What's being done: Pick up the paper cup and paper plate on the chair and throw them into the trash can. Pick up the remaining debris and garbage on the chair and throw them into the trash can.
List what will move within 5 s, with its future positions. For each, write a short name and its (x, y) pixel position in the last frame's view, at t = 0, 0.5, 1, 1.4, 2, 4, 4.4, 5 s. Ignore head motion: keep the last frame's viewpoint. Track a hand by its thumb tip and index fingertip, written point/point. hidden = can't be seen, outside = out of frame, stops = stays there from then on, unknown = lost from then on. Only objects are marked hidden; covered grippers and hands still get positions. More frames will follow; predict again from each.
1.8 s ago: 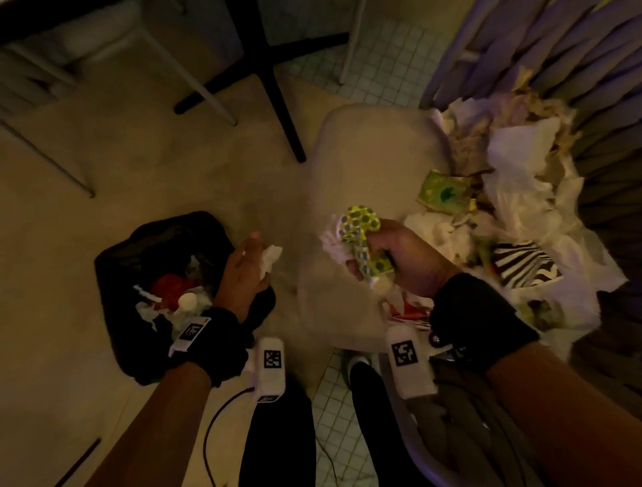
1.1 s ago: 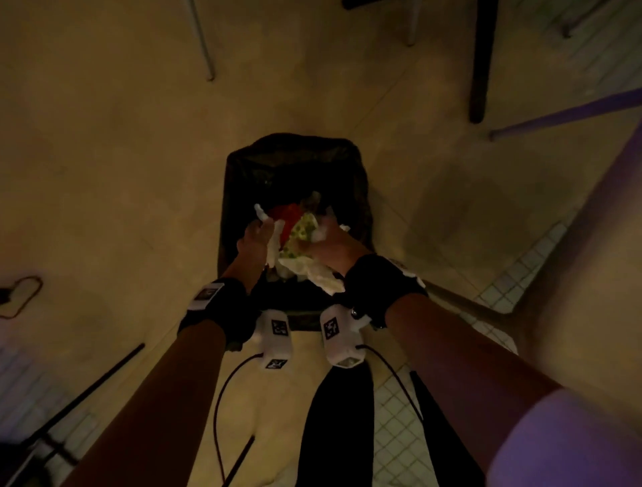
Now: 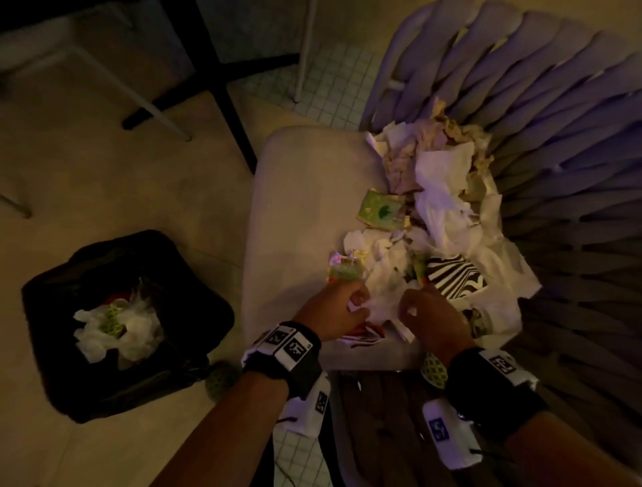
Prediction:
crumpled white napkin: (379, 299) (334, 289) (290, 281) (283, 271) (236, 279) (38, 360) (56, 334) hidden
small colorful wrapper: (344, 268) (344, 268) (344, 268) (344, 268) (305, 300) hidden hidden hidden
square green packet: (382, 210) (382, 210) (382, 210) (382, 210) (382, 210) (382, 210) (382, 210) (369, 212)
left hand: (367, 312)/(366, 300) (331, 277)/(341, 269) (296, 293)/(280, 292) (296, 264)/(302, 246) (254, 266)/(261, 274) (52, 348)/(42, 339) (118, 323)/(110, 304) (277, 271)/(273, 266)
right hand: (400, 317)/(400, 311) (380, 289)/(375, 275) (317, 289)/(311, 256) (305, 278)/(296, 262) (305, 302)/(300, 276) (87, 341)/(123, 316) (139, 328)/(153, 322) (379, 222)/(374, 200)

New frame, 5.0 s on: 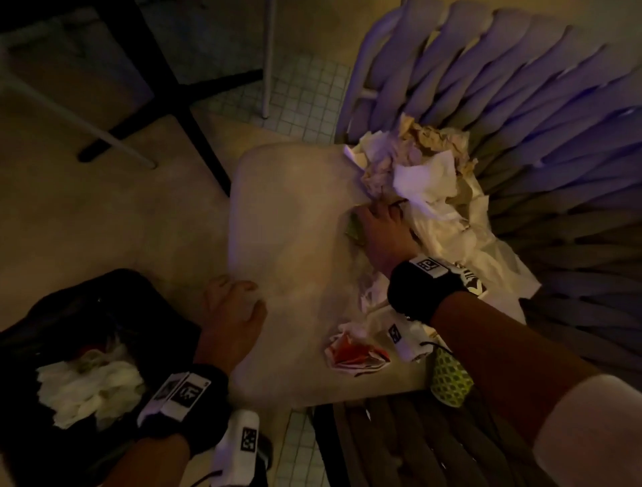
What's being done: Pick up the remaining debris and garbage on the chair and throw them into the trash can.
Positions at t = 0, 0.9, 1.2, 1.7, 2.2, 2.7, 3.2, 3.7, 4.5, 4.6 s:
square green packet: (356, 227) (286, 320) (274, 326) hidden hidden hidden hidden hidden (60, 356) (60, 356)
flattened red and white paper cup: (356, 352) (339, 353) (331, 349) (311, 330) (307, 325) (287, 328) (264, 322) (132, 382) (101, 318) (101, 318)
white square paper piece: (414, 327) (414, 327) (414, 327) (414, 327) (411, 324) (408, 322) (424, 275) (157, 355) (116, 393) (116, 393)
left hand: (266, 305)/(260, 298) (291, 298)/(303, 287) (293, 328)/(301, 314) (334, 338)/(321, 298) (332, 322)/(323, 295) (316, 325)/(304, 298) (285, 323)/(267, 292) (77, 389)/(57, 373) (5, 408)/outside (38, 398)/(22, 378)
right hand: (368, 236)/(360, 214) (352, 385)/(332, 332) (338, 367)/(332, 341) (303, 325)/(300, 332) (388, 332)/(376, 320) (427, 352)/(408, 311) (422, 272)/(415, 248) (108, 367)/(123, 344) (74, 390)/(97, 396) (110, 388)/(116, 397)

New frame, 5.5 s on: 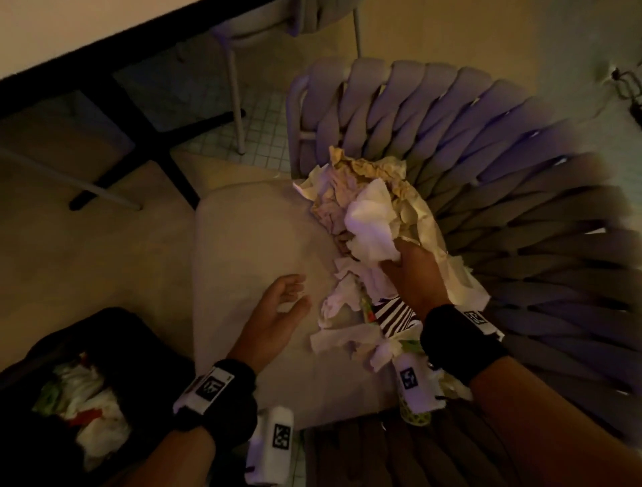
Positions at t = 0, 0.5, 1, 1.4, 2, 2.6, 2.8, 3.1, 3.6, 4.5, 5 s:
large white tissue: (372, 223) (307, 320) (258, 325) (240, 343) (239, 353) (210, 370) (174, 385) (70, 447) (36, 459) (65, 418) (65, 418)
long white paper sheet: (459, 281) (459, 281) (459, 281) (459, 281) (432, 298) (442, 312) (376, 358) (161, 401) (84, 445) (96, 428) (96, 428)
large crumpled brown paper: (338, 196) (338, 196) (338, 196) (338, 196) (338, 196) (338, 196) (338, 196) hidden hidden (352, 199) (336, 245)
left hand: (311, 300)/(305, 276) (301, 297)/(308, 291) (257, 303)/(260, 298) (228, 312)/(235, 304) (246, 340)/(249, 328) (220, 355)/(211, 345) (171, 376)/(164, 371) (49, 441)/(37, 429) outside (233, 304)/(233, 273) (338, 268)/(314, 219)
right hand: (383, 260)/(386, 250) (319, 316)/(325, 298) (313, 323)/(314, 287) (344, 281)/(346, 279) (403, 290)/(413, 275) (430, 293)/(452, 298) (336, 312)/(316, 319) (82, 386)/(74, 413) (37, 452)/(73, 409) (338, 212)/(364, 171) (337, 234)/(343, 231)

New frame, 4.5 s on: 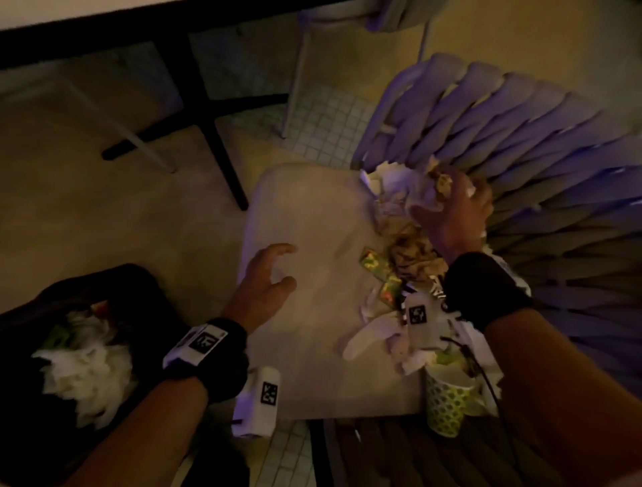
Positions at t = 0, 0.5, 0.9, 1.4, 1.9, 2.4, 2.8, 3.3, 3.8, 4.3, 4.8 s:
large crumpled brown paper: (411, 201) (387, 243) (336, 259) (311, 271) (306, 277) (231, 301) (72, 399) (60, 402) (86, 392) stops
torn white paper plate: (386, 180) (386, 180) (394, 182) (410, 189) (390, 195) (327, 239) (129, 359) (77, 365) (100, 345) stops
left hand: (292, 280)/(297, 250) (405, 264)/(388, 212) (351, 258)/(342, 248) (319, 261)/(326, 233) (311, 271)/(316, 240) (216, 308)/(214, 273) (41, 410)/(40, 402) (19, 422)/outside (128, 389)/(133, 373) (354, 297)/(356, 286) (373, 266)/(381, 250)
right hand: (412, 210)/(445, 175) (414, 230)/(413, 229) (408, 202)/(411, 164) (433, 206)/(432, 188) (393, 213)/(408, 178) (308, 247)/(327, 259) (77, 379)/(97, 370) (22, 370)/(84, 347) (164, 369)/(176, 364) (456, 220)/(492, 217) (433, 211)/(450, 203)

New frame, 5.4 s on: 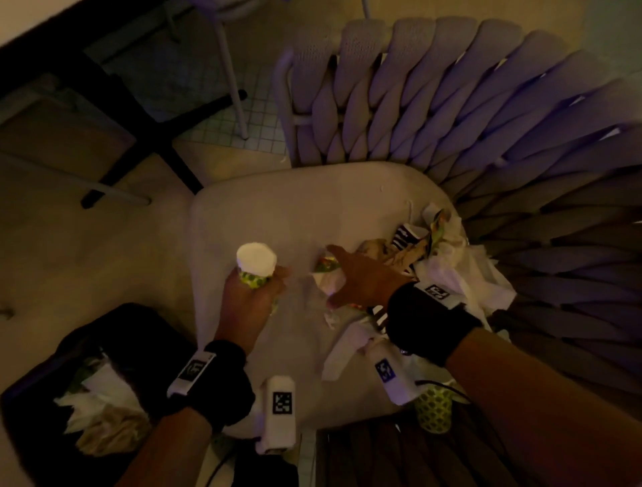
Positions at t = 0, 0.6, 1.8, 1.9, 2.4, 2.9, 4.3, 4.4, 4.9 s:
dented green patterned paper cup: (256, 268) (344, 348) (210, 312) (182, 327) outside (102, 458) stops
green wrapper bunched with paper scraps: (328, 269) (349, 250) (331, 253) (274, 291) (103, 447) (102, 441) hidden hidden hidden
white paper strip: (345, 349) hidden (253, 346) (225, 359) outside (73, 441) (73, 441) (73, 441) hidden
flattened zebra-striped paper cup: (378, 316) (378, 316) (378, 316) (378, 316) hidden hidden (366, 322) (361, 319) (374, 311)
left hand: (289, 275)/(283, 264) (334, 384)/(346, 336) (237, 317)/(227, 317) (203, 332)/(193, 326) outside (7, 478)/outside (299, 328)/(316, 314) (295, 312)/(310, 301) (385, 253)/(369, 249)
right hand: (326, 304)/(329, 248) (333, 280)/(349, 251) (317, 301)/(343, 270) (261, 345)/(283, 305) outside/(94, 443) (72, 465)/(97, 422) (360, 299)/(351, 274) (356, 290)/(352, 275) (363, 294)/(372, 285)

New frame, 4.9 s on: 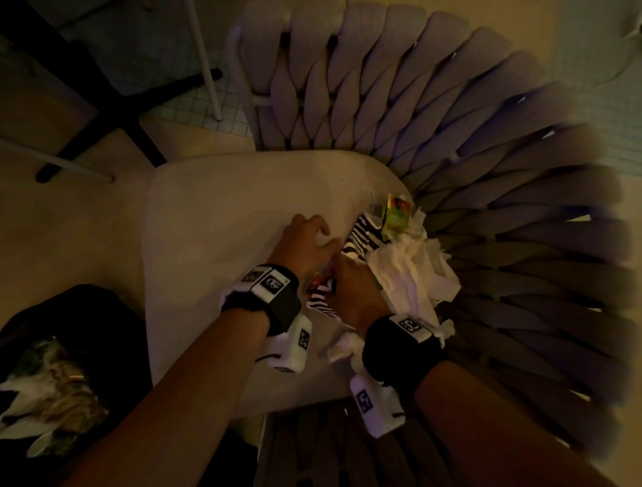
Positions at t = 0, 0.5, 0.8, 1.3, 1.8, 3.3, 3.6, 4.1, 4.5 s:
flattened zebra-striped paper cup: (323, 297) (358, 312) (343, 311) (120, 349) (26, 439) (67, 398) stops
zebra-striped paper cup: (362, 238) (360, 237) (280, 245) (34, 384) outside (24, 399) stops
green and red snack packet: (396, 216) (396, 216) (396, 216) (396, 216) hidden (347, 234) (300, 233) (198, 245) (180, 255)
twisted white tissue: hidden hidden hidden hidden hidden (362, 276) (321, 276) (233, 251) (217, 294)
wide white napkin: (413, 273) (413, 273) (413, 273) (413, 273) (413, 273) (413, 273) (413, 273) (334, 315) (365, 313)
left hand: (340, 242)/(325, 237) (353, 255)/(332, 238) (282, 265)/(271, 257) (53, 398)/(64, 379) outside/(4, 448) (341, 257)/(324, 222) (313, 230)/(322, 218) (236, 256)/(224, 236) (203, 268)/(215, 263)
right hand: (316, 281)/(327, 272) (348, 295)/(355, 280) (339, 298)/(347, 288) (123, 335)/(134, 326) (12, 438)/(37, 417) (364, 234)/(366, 228) (324, 240)/(322, 216) (325, 328)/(329, 285) (337, 283)/(338, 282)

